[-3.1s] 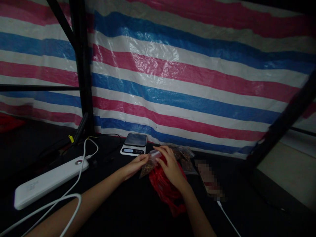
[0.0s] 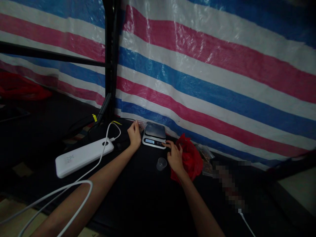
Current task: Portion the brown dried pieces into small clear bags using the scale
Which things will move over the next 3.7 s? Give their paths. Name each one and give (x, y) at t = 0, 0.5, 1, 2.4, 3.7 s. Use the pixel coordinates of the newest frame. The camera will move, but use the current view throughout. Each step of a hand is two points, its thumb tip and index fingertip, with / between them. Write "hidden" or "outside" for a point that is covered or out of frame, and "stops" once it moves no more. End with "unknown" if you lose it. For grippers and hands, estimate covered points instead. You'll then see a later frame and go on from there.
small clear bag of brown dried pieces: (141, 127) (157, 139) (165, 146) (161, 148) (162, 152)
left hand: (137, 122)/(141, 128) (156, 127)/(161, 134) (164, 137)/(163, 138) (162, 139)/(160, 141) (167, 144)/(162, 143)
right hand: (171, 154)/(166, 142) (170, 147)/(169, 140) (173, 146)/(172, 145) (171, 145)/(169, 145) (167, 145)/(166, 144)

